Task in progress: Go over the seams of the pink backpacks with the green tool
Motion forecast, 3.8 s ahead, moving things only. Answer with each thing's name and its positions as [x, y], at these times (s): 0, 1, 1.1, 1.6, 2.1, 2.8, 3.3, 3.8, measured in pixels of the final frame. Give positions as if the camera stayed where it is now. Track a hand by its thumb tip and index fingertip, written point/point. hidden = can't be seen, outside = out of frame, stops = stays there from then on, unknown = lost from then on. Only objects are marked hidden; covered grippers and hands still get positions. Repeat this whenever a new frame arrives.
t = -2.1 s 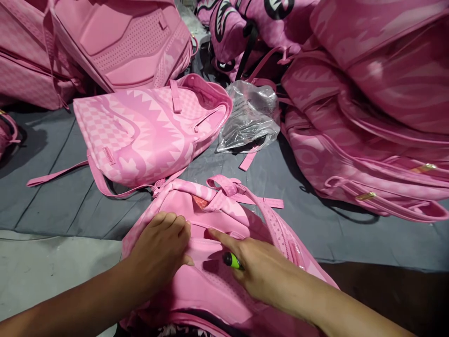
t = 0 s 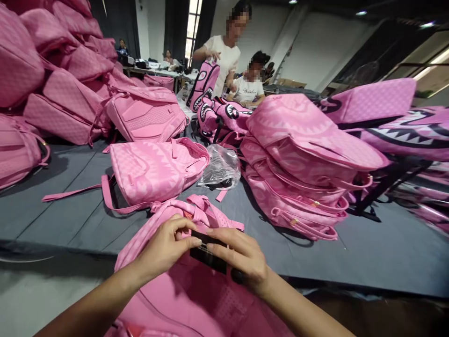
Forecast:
pink camouflage backpack: [193, 286] [190, 282] [190, 280] [185, 274] [183, 272] [204, 277] [260, 283] [433, 35]
green pen-shaped tool: [236, 274] [211, 233] [206, 235] [193, 246] [176, 237] [210, 250] outside hidden
black card tag: [209, 253] [191, 226] [188, 232] [184, 239] hidden hidden hidden hidden
left hand: [201, 239]/[200, 236] [162, 237]/[154, 211] [161, 239]/[155, 214] [160, 244]/[155, 217] [161, 245]/[154, 217] [160, 235]/[155, 213] [214, 204]/[202, 191] [213, 154]/[212, 138]
right hand: [215, 253]/[203, 245] [203, 231]/[199, 230] [195, 238]/[190, 232] [191, 246]/[186, 247] [168, 241]/[170, 237] [219, 243]/[209, 237] [371, 319]/[353, 300] [401, 108]/[401, 107]

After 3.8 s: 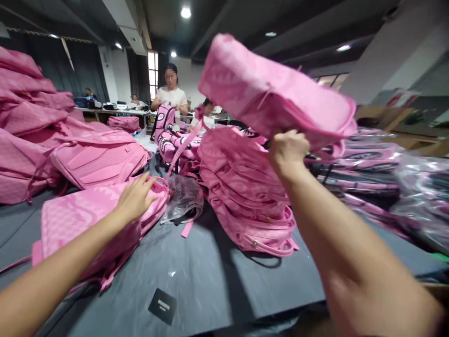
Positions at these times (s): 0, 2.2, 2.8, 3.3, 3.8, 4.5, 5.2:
pink camouflage backpack: [277, 98] hidden hidden [216, 211] stops
pink shark-mouth backpack: [98, 225] [58, 283] [64, 304] [84, 310] [106, 317] [122, 328] [144, 296]
green pen-shaped tool: hidden outside [190, 292] [204, 244] [153, 314] [174, 299] outside
left hand: [157, 195]/[156, 178] [80, 311]/[84, 279] [76, 334]/[81, 302] unknown
right hand: [280, 142]/[282, 141] outside [175, 313]/[184, 287] [188, 247]/[200, 232] [147, 330]/[137, 315] [162, 307]/[167, 290] [200, 328]/[204, 306]

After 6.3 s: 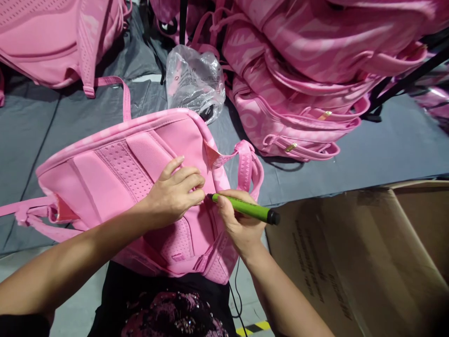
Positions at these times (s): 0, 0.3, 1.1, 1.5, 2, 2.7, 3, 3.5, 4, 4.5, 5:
pink shark-mouth backpack: [144, 192] [147, 192] [123, 296] [142, 286] [156, 265] [155, 247] [159, 239] [159, 242] [158, 238] [153, 235] [149, 235]
green pen-shaped tool: [244, 208] [244, 205] [213, 317] [170, 268] [185, 265] [183, 179] [181, 178] [207, 201] [182, 212] stops
left hand: [200, 192]/[199, 195] [200, 192]/[198, 194] [133, 287]/[76, 300] [119, 215]/[134, 176] [159, 210]/[183, 161] [164, 191]/[180, 152] [160, 195]/[181, 153] [161, 184]/[179, 150] [159, 182]/[174, 150] [155, 178]/[173, 151] [154, 178]/[173, 153]
right hand: [219, 196]/[217, 195] [219, 196]/[217, 195] [168, 270]/[153, 307] [159, 245]/[130, 260] [170, 246]/[155, 248] [162, 193]/[176, 154] [168, 191]/[175, 158] [186, 201]/[185, 177] [171, 214]/[168, 215] [171, 213]/[162, 212] [174, 213]/[164, 208]

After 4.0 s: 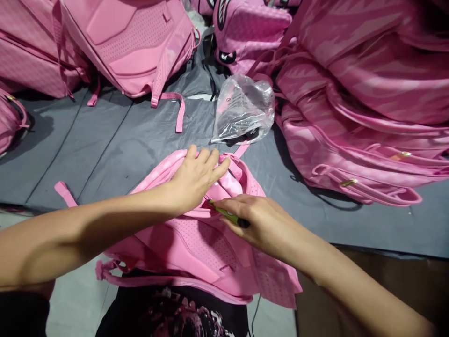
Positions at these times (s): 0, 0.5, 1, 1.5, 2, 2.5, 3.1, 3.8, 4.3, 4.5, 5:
pink shark-mouth backpack: [196, 234] [193, 230] [189, 228] [185, 229] [185, 227] [184, 226] [186, 226] [198, 241] [210, 248] [209, 245] [205, 246]
green pen-shaped tool: [229, 214] [223, 213] [224, 215] [221, 215] [221, 215] [218, 214] [220, 214] [215, 221] [214, 220] [213, 218] [213, 215]
left hand: [206, 184]/[227, 159] [204, 180]/[225, 160] [203, 179]/[224, 161] [206, 177]/[224, 161] [204, 177]/[223, 161] [205, 177]/[222, 162] [202, 175]/[223, 161] [181, 199]/[216, 158] [172, 186]/[208, 161] [168, 193]/[207, 158] [167, 187]/[188, 148]
right hand: [219, 214]/[213, 214] [217, 214]/[207, 211] [218, 214]/[208, 208] [210, 209]/[205, 203] [212, 210]/[208, 205] [211, 210]/[205, 203] [213, 210]/[207, 203] [210, 217]/[203, 210] [212, 216]/[204, 210] [209, 215]/[202, 208] [207, 214]/[200, 205]

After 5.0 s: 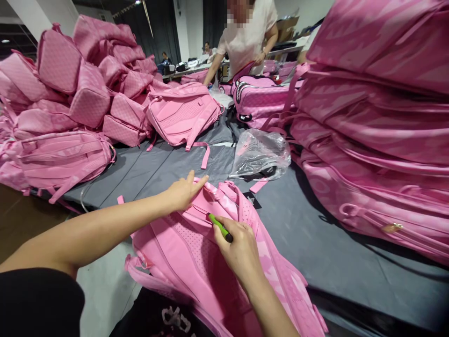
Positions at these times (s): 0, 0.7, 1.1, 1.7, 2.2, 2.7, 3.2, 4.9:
pink shark-mouth backpack: [214, 260] [212, 251] [211, 255] [209, 253] [208, 252] [209, 251] [204, 251] [205, 246]
green pen-shaped tool: [220, 227] [207, 215] [201, 211] [200, 208] [200, 209] [202, 210] [212, 205] outside
black card tag: [253, 200] [253, 200] [253, 200] [253, 200] [253, 200] [253, 200] [253, 200] [217, 243]
left hand: [189, 203]/[206, 177] [190, 195]/[210, 177] [190, 198]/[210, 178] [192, 196]/[210, 179] [192, 195]/[209, 179] [191, 195]/[209, 179] [191, 193]/[208, 178] [207, 236]/[215, 236]
right hand: [215, 225]/[211, 219] [204, 213]/[201, 204] [197, 209]/[193, 202] [198, 208]/[194, 200] [198, 209]/[192, 199] [198, 208]/[192, 199] [213, 203]/[208, 199] outside

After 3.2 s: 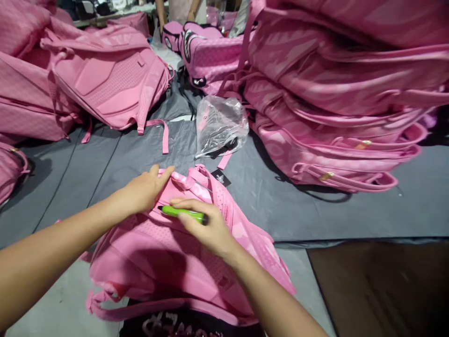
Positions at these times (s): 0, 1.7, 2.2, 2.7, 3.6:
green pen-shaped tool: [184, 213] [346, 283] [340, 293] [331, 310] [205, 207]
black card tag: [221, 177] [197, 240] [199, 252] [218, 247] [171, 213]
left hand: [155, 194]/[172, 170] [187, 260]/[197, 260] [175, 274]/[185, 272] [188, 278]/[201, 268] [135, 222]/[126, 201]
right hand: [184, 210]/[177, 206] [322, 275]/[328, 279] unknown

